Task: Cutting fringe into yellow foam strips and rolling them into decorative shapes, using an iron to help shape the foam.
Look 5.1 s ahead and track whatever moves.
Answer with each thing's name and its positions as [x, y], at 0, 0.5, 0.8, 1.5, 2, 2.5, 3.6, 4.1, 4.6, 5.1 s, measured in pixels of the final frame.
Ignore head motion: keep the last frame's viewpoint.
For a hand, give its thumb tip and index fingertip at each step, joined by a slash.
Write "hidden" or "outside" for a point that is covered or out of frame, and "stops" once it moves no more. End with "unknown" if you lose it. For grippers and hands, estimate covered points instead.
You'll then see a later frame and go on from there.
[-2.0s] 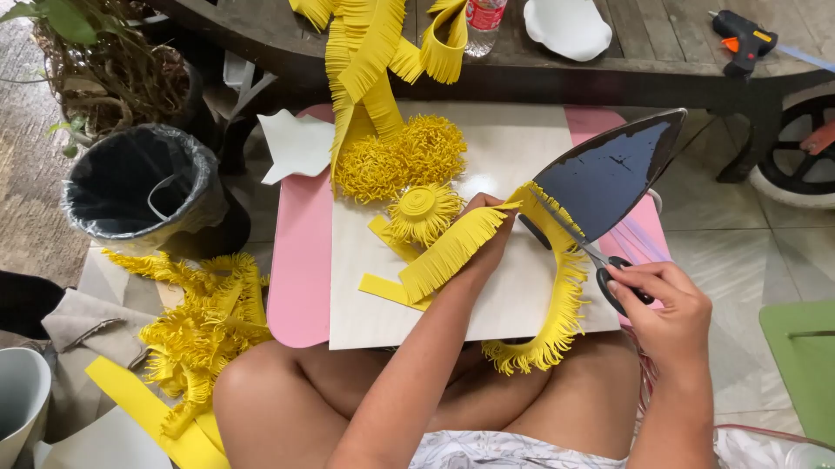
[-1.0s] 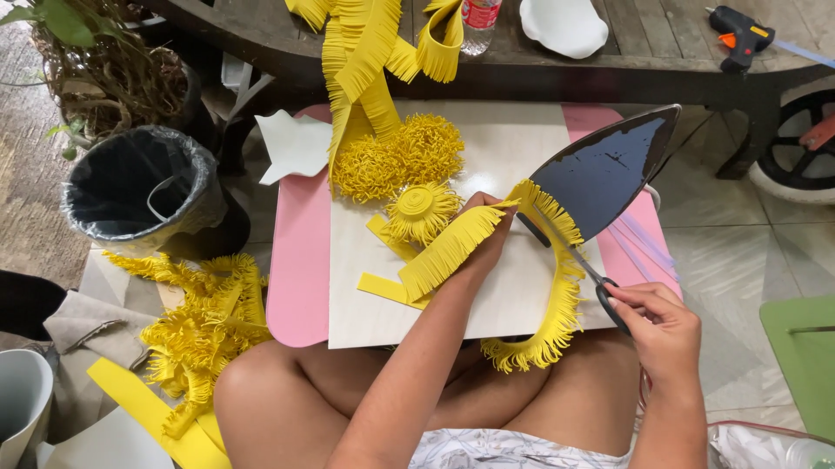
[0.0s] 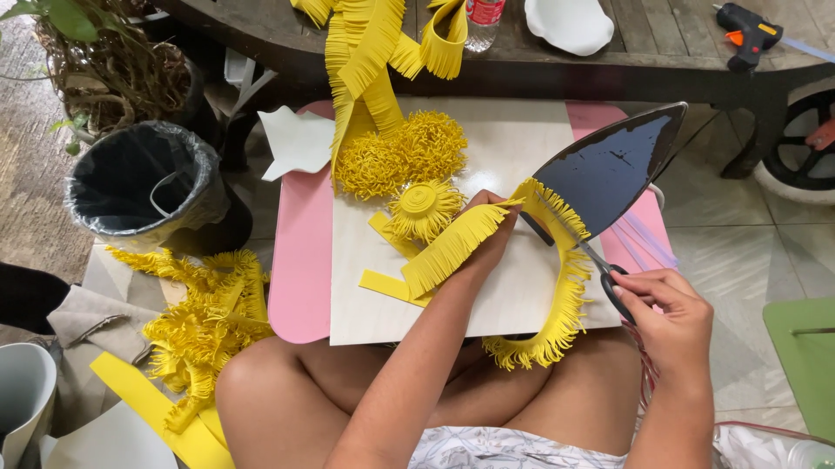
yellow fringed foam strip: [560, 228] [556, 227] [556, 228] [552, 227] [553, 225] [553, 226] [550, 227] [550, 226] [554, 228] [496, 258]
black-handled scissors: [599, 261] [597, 256] [595, 254] [591, 261] [595, 258] [595, 258] [593, 257] [594, 254] [626, 264] [589, 304]
left hand: [517, 204]/[504, 215] [516, 204]/[509, 209] [511, 203]/[508, 208] [517, 203]/[509, 206] [514, 205]/[509, 203] [514, 204]/[508, 204] [516, 205]/[509, 204] [517, 204]/[512, 203] [515, 206]/[501, 210] [456, 224]/[448, 222]
right hand: [618, 291]/[618, 274] [616, 286]/[616, 272] [617, 281]/[617, 267] [611, 290]/[612, 274] [616, 289]/[617, 271] [615, 288]/[617, 270] [625, 284]/[626, 276] [624, 278]/[626, 270] [654, 312]/[655, 297] [606, 334]/[609, 323]

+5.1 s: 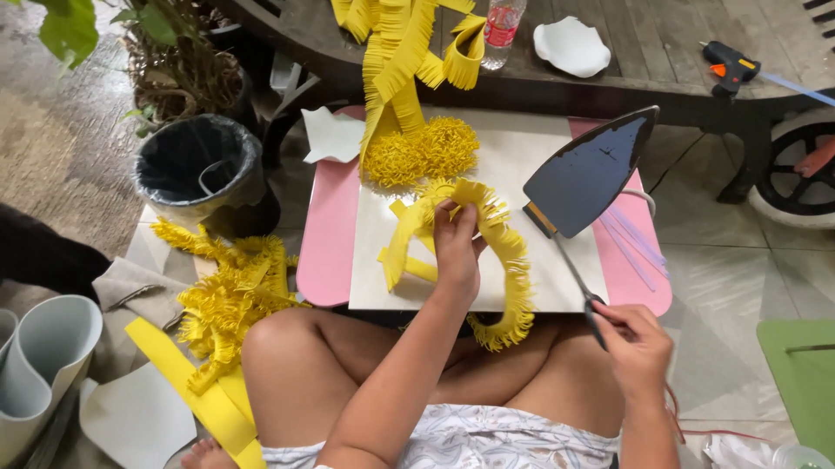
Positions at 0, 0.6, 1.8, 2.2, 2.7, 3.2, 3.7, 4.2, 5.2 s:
yellow fringed foam strip: [502, 237] [445, 238] [432, 260] [430, 268] [428, 280] [431, 284] [447, 288] [432, 286] [460, 287]
black-handled scissors: [581, 284] [492, 275] [438, 298] stops
left hand: [470, 206]/[464, 205] [433, 228]/[438, 253] [431, 266]/[435, 275] [436, 286]/[434, 302] [444, 297]/[438, 310] [450, 299]/[446, 307] [448, 296]/[449, 306] [450, 294]/[468, 297] [443, 282]/[452, 314]
right hand: [596, 315]/[599, 304] [512, 285]/[521, 286] [449, 257]/[455, 285] [443, 270]/[450, 296] [446, 283]/[454, 309] [440, 291]/[456, 313] [461, 281]/[480, 310] [439, 292]/[460, 313] [524, 259]/[489, 277]

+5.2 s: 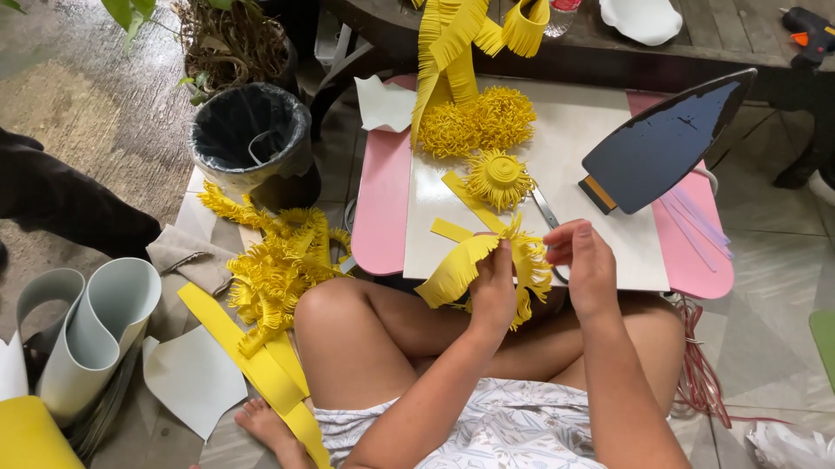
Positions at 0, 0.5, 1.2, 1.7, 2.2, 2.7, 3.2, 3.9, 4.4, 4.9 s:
yellow fringed foam strip: [519, 250] [497, 233] [496, 233] [498, 234] [505, 241] [512, 244] [517, 239] [512, 225] [523, 213] [523, 187]
left hand: [502, 244]/[510, 277] [499, 241]/[508, 261] [511, 251]/[502, 275] [511, 250]/[499, 274] [507, 247]/[519, 269] [513, 252]/[525, 281] [509, 241]/[530, 241] [521, 235]/[521, 235] [520, 227]/[523, 240] [531, 204]/[525, 236]
right hand: [591, 220]/[547, 241] [511, 243]/[520, 262] [494, 261]/[521, 287] [509, 258]/[520, 279] [529, 252]/[539, 272] [516, 264]/[529, 281] [536, 248]/[548, 267] [536, 223]/[533, 235] [530, 199]/[541, 227] [522, 205]/[543, 240]

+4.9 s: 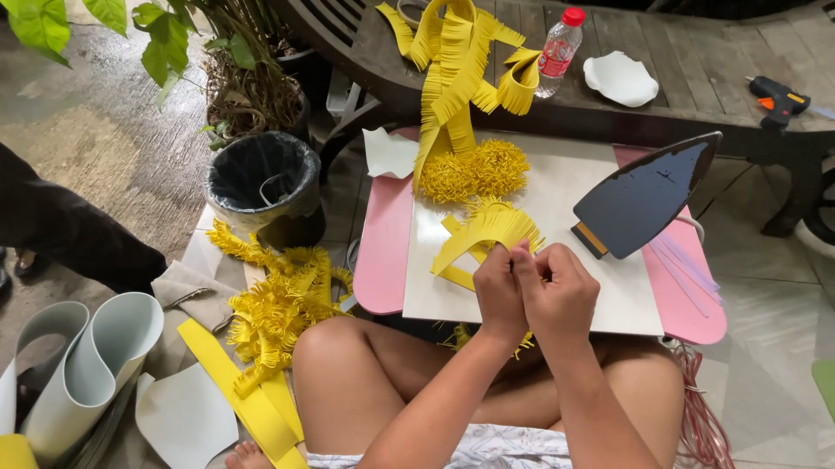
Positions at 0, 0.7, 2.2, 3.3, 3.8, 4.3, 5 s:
yellow fringed foam strip: [517, 231] [514, 221] [526, 239] [545, 257] [541, 250] [545, 266] [531, 287]
left hand: [524, 246]/[519, 277] [533, 243]/[521, 256] [530, 244]/[528, 270] [523, 260]/[545, 282] [525, 254]/[547, 282] [513, 264]/[543, 290] [507, 256]/[521, 261]
right hand: [516, 246]/[536, 280] [519, 229]/[530, 265] [549, 247]/[546, 260] [577, 255]/[573, 283] [552, 259]/[555, 287] [568, 252]/[571, 281] [599, 264]/[573, 264]

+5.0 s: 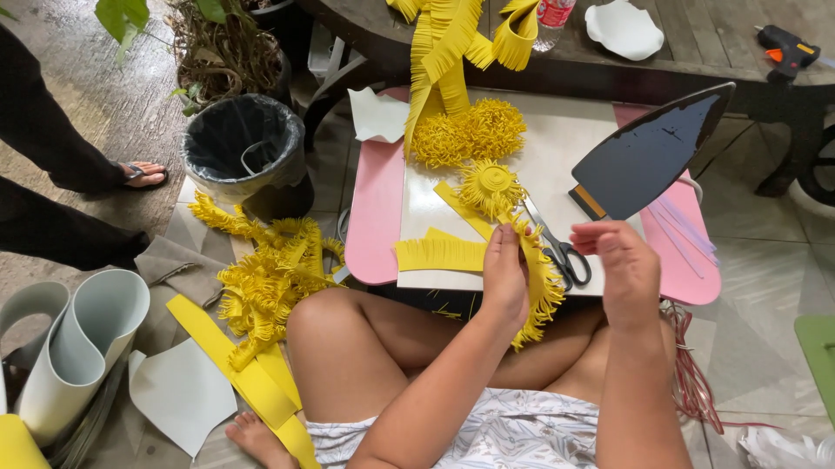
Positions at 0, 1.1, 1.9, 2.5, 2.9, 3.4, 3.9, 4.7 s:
yellow fringed foam strip: [532, 254] [559, 246] [559, 246] [569, 249] [567, 246] [565, 248] [578, 242] [574, 247]
left hand: [507, 223]/[522, 228] [575, 251]/[555, 238] [539, 235]/[533, 225] [568, 250]/[543, 232] [566, 248]/[550, 231] [566, 253]/[546, 229] [576, 253]/[555, 236] [576, 259]/[561, 246]
right hand: [606, 228]/[577, 229] [568, 257]/[573, 248] [608, 268]/[607, 238] [573, 252]/[584, 229] [564, 252]/[576, 241] [564, 253]/[582, 229] [581, 247]/[589, 244] [568, 261]/[587, 247]

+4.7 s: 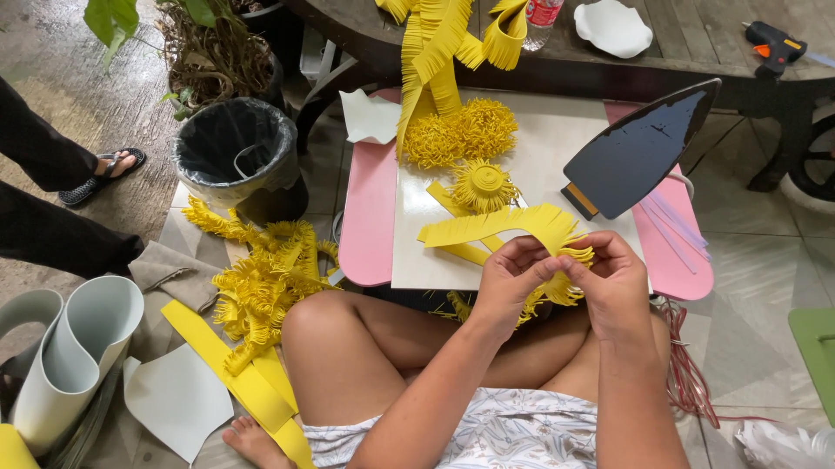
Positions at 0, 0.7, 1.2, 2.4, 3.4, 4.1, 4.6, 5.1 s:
yellow fringed foam strip: [566, 245] [542, 247] [538, 253] [559, 245] [557, 264] [570, 259] [559, 254] [569, 253]
black-handled scissors: [551, 247] [551, 247] [551, 247] [551, 247] [551, 247] [551, 247] [596, 270] [583, 271]
left hand: [568, 257]/[553, 244] [574, 255]/[551, 253] [564, 245]/[560, 245] [561, 250]/[548, 250] [538, 238]/[524, 248] [553, 221]/[541, 213] stops
right hand: [561, 259]/[579, 244] [557, 260]/[559, 252] [545, 271]/[549, 250] [572, 263]/[585, 256] [559, 275]/[568, 263] [593, 314]/[590, 299] [551, 271]/[560, 261] [571, 278]/[577, 255]

